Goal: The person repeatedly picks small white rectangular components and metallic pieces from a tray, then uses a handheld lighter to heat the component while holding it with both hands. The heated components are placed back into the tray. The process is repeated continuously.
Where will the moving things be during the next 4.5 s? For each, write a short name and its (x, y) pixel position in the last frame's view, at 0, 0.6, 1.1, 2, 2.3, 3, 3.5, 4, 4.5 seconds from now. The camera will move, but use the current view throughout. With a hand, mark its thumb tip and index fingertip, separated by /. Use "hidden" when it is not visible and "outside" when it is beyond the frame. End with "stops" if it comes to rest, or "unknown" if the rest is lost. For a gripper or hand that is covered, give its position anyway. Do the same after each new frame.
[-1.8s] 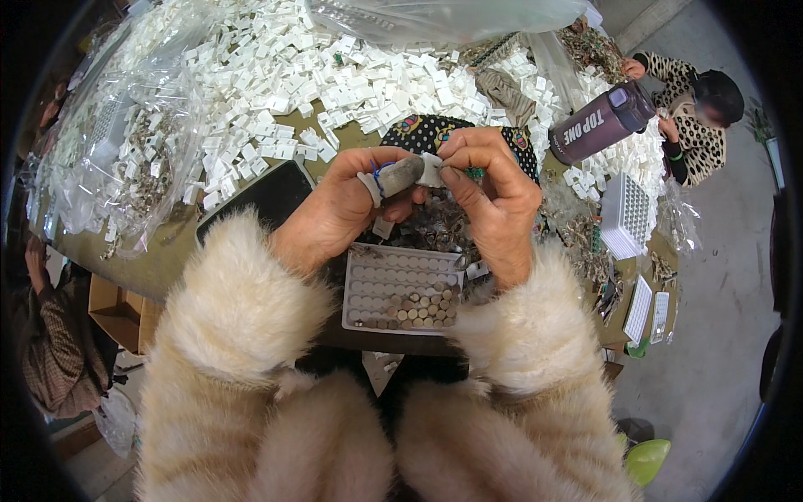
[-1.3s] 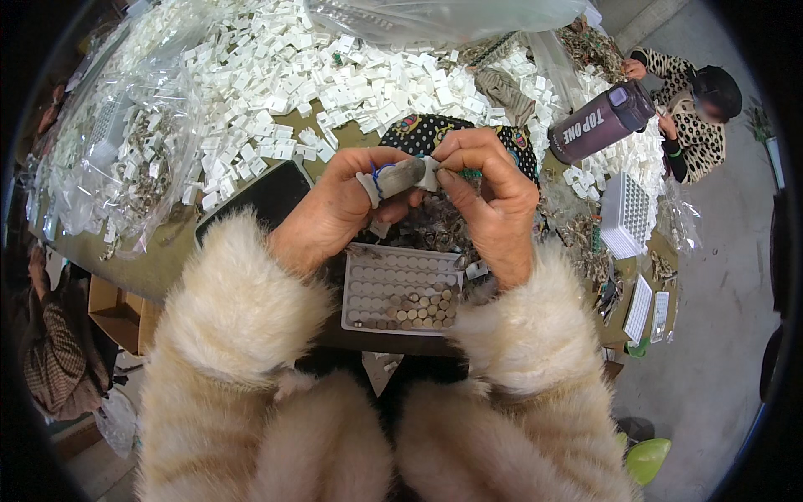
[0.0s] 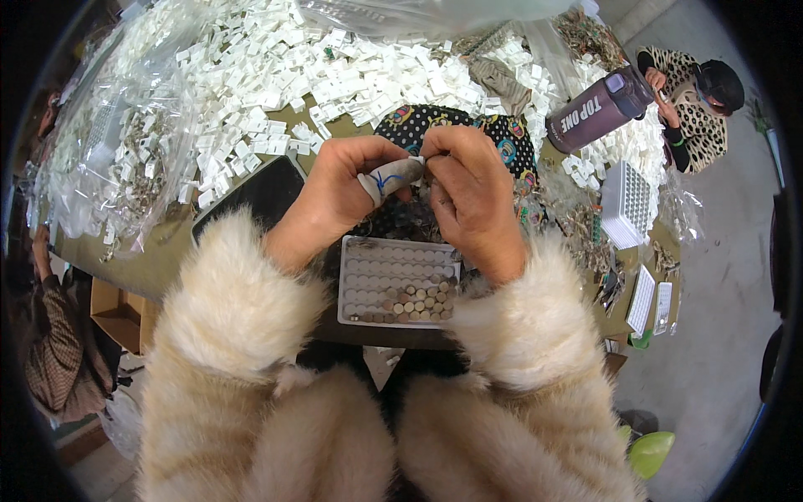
white plastic battery case with wire: (420, 168) (335, 121) (326, 132) hidden hidden hidden hidden hidden hidden
white plastic battery case with wire: hidden hidden hidden (366, 110) (404, 122) (424, 140) (415, 145) stops
green circuit board strip: hidden (470, 159) (460, 150) (433, 167) (447, 146) (455, 150) (448, 165) (449, 168) (439, 173)
left hand: (411, 180)/(416, 171) (322, 78)/(355, 113) (329, 97)/(335, 114) (348, 119)/(348, 101) (379, 134)/(380, 106) (409, 166)/(429, 153) (397, 153)/(410, 157) (401, 156)/(407, 158) (400, 165)/(411, 154)
right hand: (432, 180)/(432, 170) (498, 137)/(503, 130) (466, 157)/(467, 138) (426, 182)/(423, 155) (436, 166)/(435, 140) (446, 164)/(443, 144) (434, 175)/(436, 153) (436, 176)/(439, 156) (424, 181)/(425, 162)

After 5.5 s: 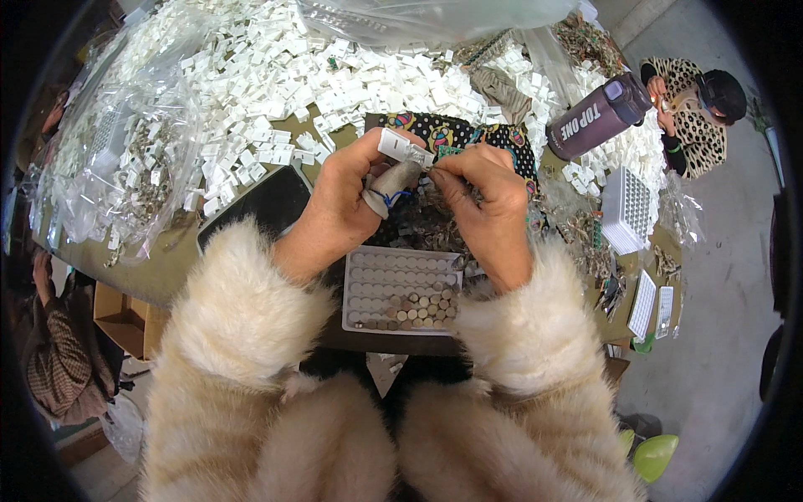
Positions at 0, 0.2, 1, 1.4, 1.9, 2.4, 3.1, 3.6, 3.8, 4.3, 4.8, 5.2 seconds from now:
white plastic battery case with wire: (406, 149) (396, 146) (405, 151) (418, 148) (421, 165) (420, 134) (419, 139) (421, 140) (423, 138) (434, 148) (436, 152) (428, 155)
silver button cell battery: hidden hidden hidden hidden hidden hidden (400, 305) (412, 260) (417, 239) (430, 185) (439, 165) hidden
left hand: (403, 180)/(421, 149) (394, 167)/(414, 144) (404, 172)/(425, 150) (404, 175)/(427, 160) (405, 180)/(434, 167) (404, 160)/(417, 160) (407, 154)/(414, 175) (410, 157)/(415, 174) (407, 159)/(417, 169) (418, 183)/(433, 168) (425, 185)/(431, 183) (424, 185)/(431, 175)
right hand: (433, 178)/(438, 165) (433, 178)/(435, 173) (435, 182)/(445, 170) (424, 188)/(424, 127) (437, 187)/(417, 152) (399, 300)/(401, 291) (410, 309)/(400, 297) (407, 323)/(389, 314) (403, 325)/(388, 316) (433, 200)/(433, 185) (443, 174)/(452, 163) (443, 174)/(440, 166)

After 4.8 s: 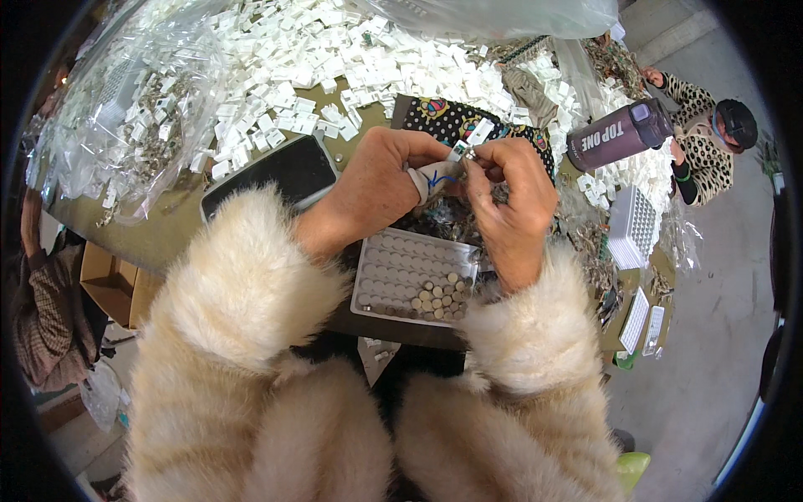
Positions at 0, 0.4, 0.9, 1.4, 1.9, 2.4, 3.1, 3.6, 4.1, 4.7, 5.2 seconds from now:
white plastic battery case with wire: (468, 143) (462, 144) (446, 117) (464, 140) (470, 148) (459, 143) (480, 172) (466, 165) (398, 90) (424, 112) (454, 156)
left hand: (453, 174)/(457, 173) (453, 174)/(461, 164) (431, 141)/(436, 142) (454, 171)/(467, 164) (450, 184)/(465, 174) (444, 177)/(453, 165) (457, 180)/(470, 170) (447, 162)/(455, 167) (393, 96)/(392, 78) (411, 116)/(419, 96) (447, 155)/(458, 145)
right hand: (472, 166)/(485, 156) (474, 166)/(473, 157) (371, 318)/(376, 307) (475, 170)/(484, 160) (478, 166)/(489, 157) (477, 167)/(475, 152) (477, 176)/(486, 156) (461, 180)/(478, 153) (500, 153)/(502, 145) (437, 204)/(439, 196) (477, 163)/(479, 156)

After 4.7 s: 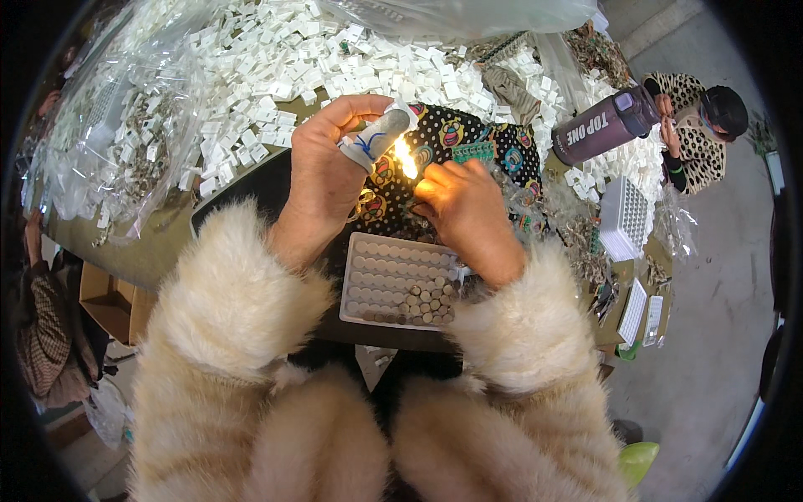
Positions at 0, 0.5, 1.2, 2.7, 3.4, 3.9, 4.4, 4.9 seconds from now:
white plastic battery case with wire: (401, 118) (433, 160) (432, 169) (335, 144) hidden hidden hidden hidden
green circuit board strip: (473, 152) hidden hidden (466, 163) (459, 173) (455, 160) (437, 184) (467, 163)
left hand: (388, 123)/(396, 102) (426, 159)/(437, 148) (420, 161)/(432, 162) (340, 75)/(366, 123) (310, 135)/(317, 126) (308, 141)/(312, 132) (403, 158)/(405, 143) (411, 159)/(426, 162)
right hand: (423, 208)/(423, 200) (458, 165)/(459, 158) (447, 174)/(453, 165) (480, 176)/(477, 144) (471, 182)/(476, 166) (452, 175)/(459, 149) (427, 190)/(425, 146) (461, 170)/(454, 153)

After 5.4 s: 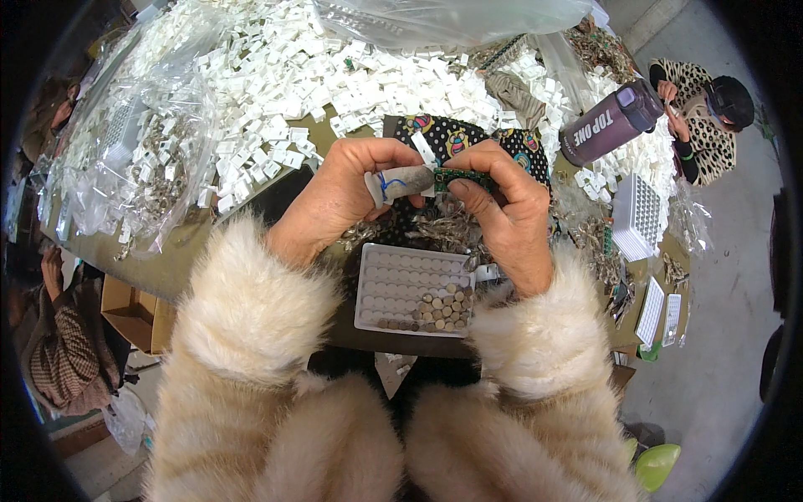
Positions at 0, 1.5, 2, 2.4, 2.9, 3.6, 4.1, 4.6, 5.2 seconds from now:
white plastic battery case with wire: (427, 163) (411, 139) (425, 152) (411, 152) (416, 155) (413, 154) (416, 157) (431, 153) (440, 160)
left hand: (411, 173)/(427, 179) (405, 166)/(424, 159) (415, 196)/(443, 156) (417, 165)/(431, 152) (417, 167)/(433, 161) (414, 196)/(429, 161) (425, 183)/(436, 156) (418, 179)/(438, 165) (419, 193)/(447, 168)
right hand: (448, 189)/(453, 166) (480, 165)/(481, 146) (440, 191)/(445, 185) (443, 189)/(448, 187) (447, 195)/(450, 184) (448, 193)/(453, 184) (452, 179)/(455, 176) (438, 194)/(444, 139) (448, 192)/(439, 156)

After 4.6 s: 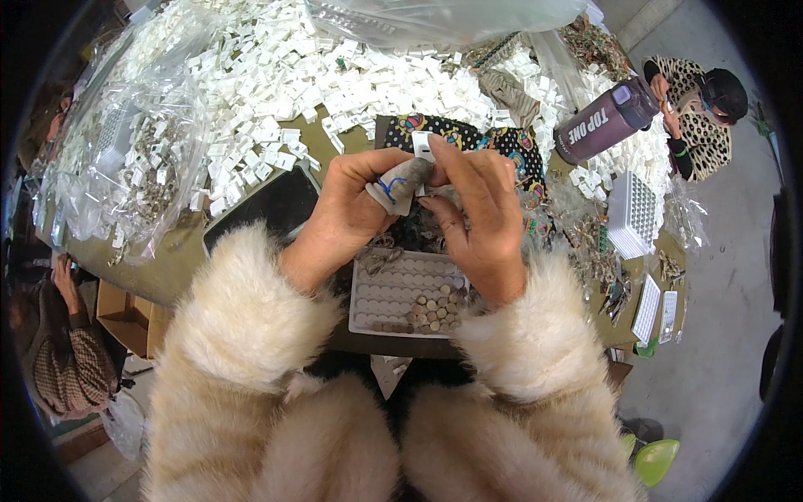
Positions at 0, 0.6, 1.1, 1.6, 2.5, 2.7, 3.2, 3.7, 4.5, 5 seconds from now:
white plastic battery case with wire: (424, 153) (433, 160) (415, 131) (421, 130) (443, 152) (446, 156) (439, 151) (460, 169) (447, 156) (435, 143)
silver button cell battery: hidden hidden hidden (416, 312) (458, 179) (454, 177) hidden hidden hidden hidden
left hand: (411, 180)/(431, 165) (412, 194)/(441, 168) (397, 148)/(418, 144) (406, 140)/(422, 151) (428, 183)/(445, 177) (437, 185)/(445, 182) (420, 188)/(440, 175) (433, 210)/(454, 200) (415, 178)/(431, 176) (418, 177)/(426, 160)
right hand: (431, 195)/(437, 140) (442, 192)/(432, 156) (432, 303)/(429, 289) (428, 308)/(419, 302) (462, 183)/(471, 177) (460, 180)/(467, 174) (449, 191)/(448, 175) (449, 183)/(466, 183) (444, 186)/(450, 183) (447, 272)/(442, 271)

